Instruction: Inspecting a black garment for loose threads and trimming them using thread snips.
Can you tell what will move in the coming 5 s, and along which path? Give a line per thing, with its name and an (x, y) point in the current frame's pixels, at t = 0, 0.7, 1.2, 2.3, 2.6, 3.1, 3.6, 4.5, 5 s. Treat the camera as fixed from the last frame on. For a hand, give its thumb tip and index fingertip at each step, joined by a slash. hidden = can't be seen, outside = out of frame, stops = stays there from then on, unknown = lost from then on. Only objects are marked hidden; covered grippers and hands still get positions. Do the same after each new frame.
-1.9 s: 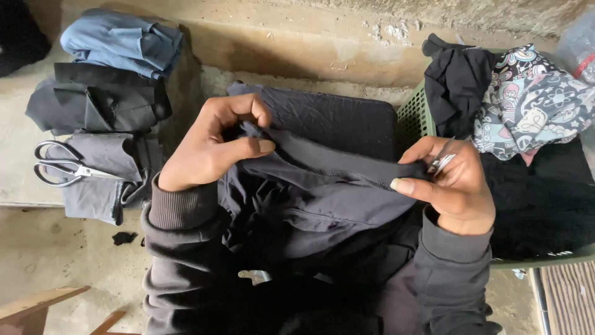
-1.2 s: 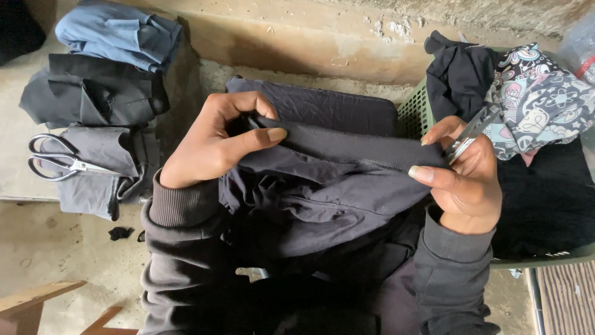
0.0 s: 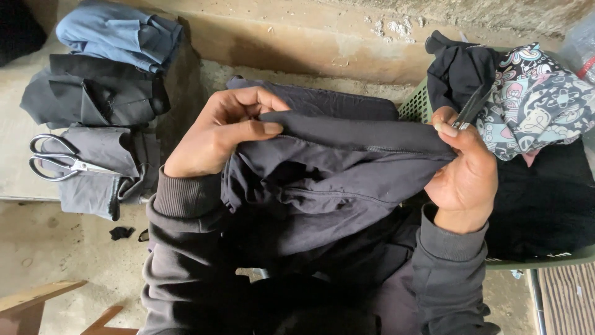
black T-shirt: (318, 191) (318, 206) (318, 198) (314, 212) (313, 209) (315, 199) (313, 193) (310, 215) (313, 206)
small metal thread snips: (467, 112) (443, 166) (441, 166) (417, 156) (407, 154) (415, 156) (404, 159) (388, 187) (397, 179)
left hand: (280, 127)/(287, 117) (282, 157)/(289, 130) (279, 125)/(285, 104) (337, 180)/(330, 183) (336, 169)/(314, 178) (302, 116)/(286, 141) (269, 83)/(268, 113) (343, 187)/(327, 190) (277, 150)/(262, 166)
right hand: (446, 126)/(445, 132) (390, 186)/(389, 168) (400, 175)/(411, 184) (374, 167)/(373, 153) (370, 167)/(364, 153) (382, 185)/(372, 148) (371, 176)/(373, 172) (340, 200)/(352, 192) (361, 214)/(373, 200)

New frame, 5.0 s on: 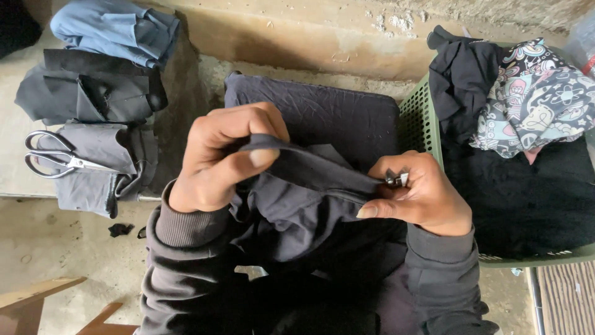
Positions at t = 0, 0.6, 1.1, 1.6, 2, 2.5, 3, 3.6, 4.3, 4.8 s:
black T-shirt: (311, 207) (313, 201) (324, 201) (314, 221) (315, 213) (312, 209) (311, 198) (315, 193) (310, 218) (311, 205)
small metal thread snips: (397, 179) (424, 174) (410, 178) (419, 166) (418, 164) (434, 148) (430, 201) (428, 249) (411, 194) (398, 176)
left hand: (274, 150)/(259, 166) (284, 120)/(285, 128) (357, 217)/(372, 165) (319, 213)/(346, 161) (304, 206)/(338, 163) (327, 183)/(349, 133) (312, 134)/(313, 147) (315, 176)/(301, 178) (342, 194)/(344, 195) (303, 163)/(263, 179)
right hand: (361, 214)/(373, 199) (387, 193)/(392, 181) (368, 200)/(384, 195) (375, 184)/(386, 174) (376, 183)/(384, 169) (391, 163)/(393, 156) (369, 180)/(383, 184) (378, 197)/(392, 200) (356, 184)/(368, 176) (367, 185)/(365, 190)

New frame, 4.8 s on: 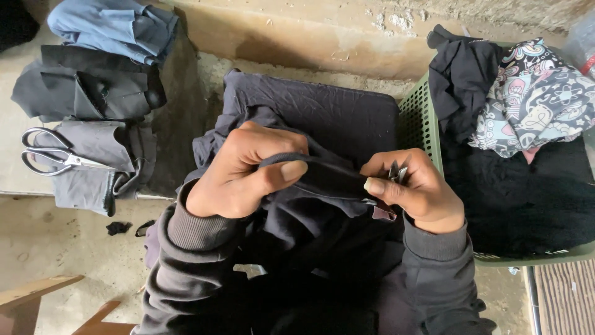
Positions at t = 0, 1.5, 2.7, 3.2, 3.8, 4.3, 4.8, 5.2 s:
black T-shirt: (311, 203) (306, 187) (313, 182) (316, 186) (309, 192) (315, 187) (314, 187) (302, 186)
small metal thread snips: (398, 174) (392, 183) (400, 170) (427, 174) (423, 182) (416, 175) (408, 182) (447, 132)
left hand: (303, 160)/(263, 176) (326, 213)/(339, 181) (315, 202)/(284, 212) (316, 204)/(278, 213) (328, 151)/(319, 164) (324, 128)/(336, 131) (309, 114)/(308, 120) (311, 120)/(329, 121)
right hand: (367, 183)/(364, 188) (333, 203)/(343, 180) (358, 170)/(358, 154) (370, 165)/(377, 164) (371, 159)/(376, 158) (372, 151)/(374, 148) (355, 158)/(355, 153) (404, 114)/(405, 124)

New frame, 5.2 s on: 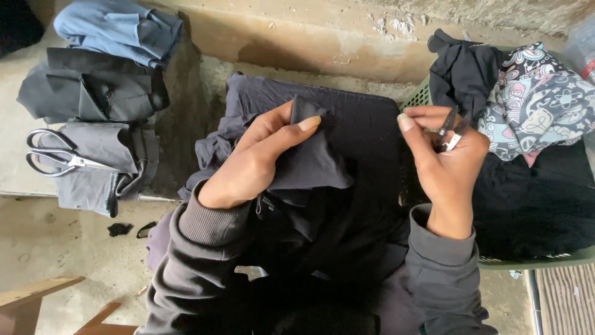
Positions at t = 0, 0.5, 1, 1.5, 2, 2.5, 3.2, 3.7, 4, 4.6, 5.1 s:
black T-shirt: (305, 186) (306, 190) (297, 185) (291, 189) (287, 196) (284, 198) (300, 194) (308, 176) (312, 180) (312, 169) (329, 176)
small metal thread snips: (448, 133) (363, 149) (386, 156) (354, 138) (349, 130) (361, 135) stops
left hand: (315, 121)/(332, 122) (322, 153)/(344, 148) (276, 158)/(300, 136) (232, 160)/(241, 130) (268, 182)/(238, 175) (283, 181)/(269, 118) (299, 144)/(251, 56) (309, 186)/(305, 82) (325, 208)/(330, 90) (269, 176)/(260, 66) (281, 101)/(280, 91)
right hand: (406, 116)/(407, 125) (327, 162)/(325, 128) (351, 154)/(348, 162) (342, 134)/(352, 129) (340, 130)/(351, 118) (290, 194)/(275, 182) (376, 299)/(377, 292) (351, 185)/(348, 188) (351, 174)/(350, 178) (406, 148)/(399, 167) (427, 156)/(427, 174)

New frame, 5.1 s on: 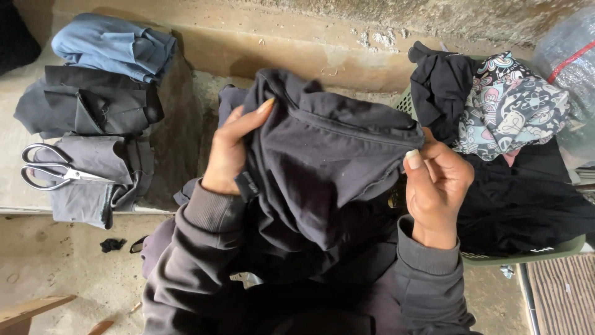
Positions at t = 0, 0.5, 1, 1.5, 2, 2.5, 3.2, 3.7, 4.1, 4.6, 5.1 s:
black T-shirt: (316, 177) (318, 186) (316, 193) (308, 189) (293, 175) (289, 176) (299, 167) (299, 185) (303, 197) (305, 192) (295, 188)
left hand: (268, 108)/(268, 100) (340, 120)/(344, 122) (346, 177)/(360, 164) (330, 178)/(340, 154) (288, 155)/(293, 108) (285, 193)/(298, 131) (223, 80)/(202, 80) (208, 131)/(177, 145) (337, 184)/(322, 100) (287, 108)/(295, 108) (225, 77)/(238, 89)
right hand: (406, 155)/(407, 172) (380, 144)/(377, 158) (340, 152)/(329, 153) (348, 146)/(341, 156) (332, 164)/(333, 168) (312, 167)/(313, 150) (404, 123)/(409, 133) (394, 122)/(398, 124) (354, 143)/(356, 138) (360, 161)/(351, 156) (327, 194)/(330, 177)

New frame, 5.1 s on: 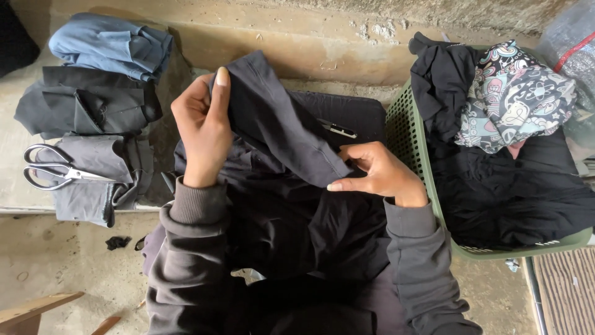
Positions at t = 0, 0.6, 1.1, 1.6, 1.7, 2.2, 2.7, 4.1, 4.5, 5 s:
black T-shirt: (293, 186) (293, 203) (295, 199) (294, 200) (294, 200) (294, 198) (291, 197) (299, 186) (297, 183) (294, 185)
small metal thread snips: (338, 129) (338, 129) (338, 129) (338, 129) (338, 129) (338, 129) (338, 129) (345, 85) (341, 86) (337, 88)
left hand: (219, 75)/(233, 86) (339, 184)/(339, 156) (324, 160)/(323, 158) (326, 168)/(319, 161) (325, 165)/(322, 157) (330, 157)/(333, 153) (323, 160)/(331, 156) (330, 124)/(324, 114) (326, 123)/(324, 121) (324, 131)/(324, 127)
right hand: (326, 191)/(328, 174) (325, 182)/(333, 169) (329, 166)/(328, 154) (338, 150)/(334, 144) (338, 148)/(335, 149) (342, 141)/(340, 145) (338, 135)/(336, 142) (322, 113)/(324, 110) (326, 119)/(328, 124) (325, 123)/(326, 131)

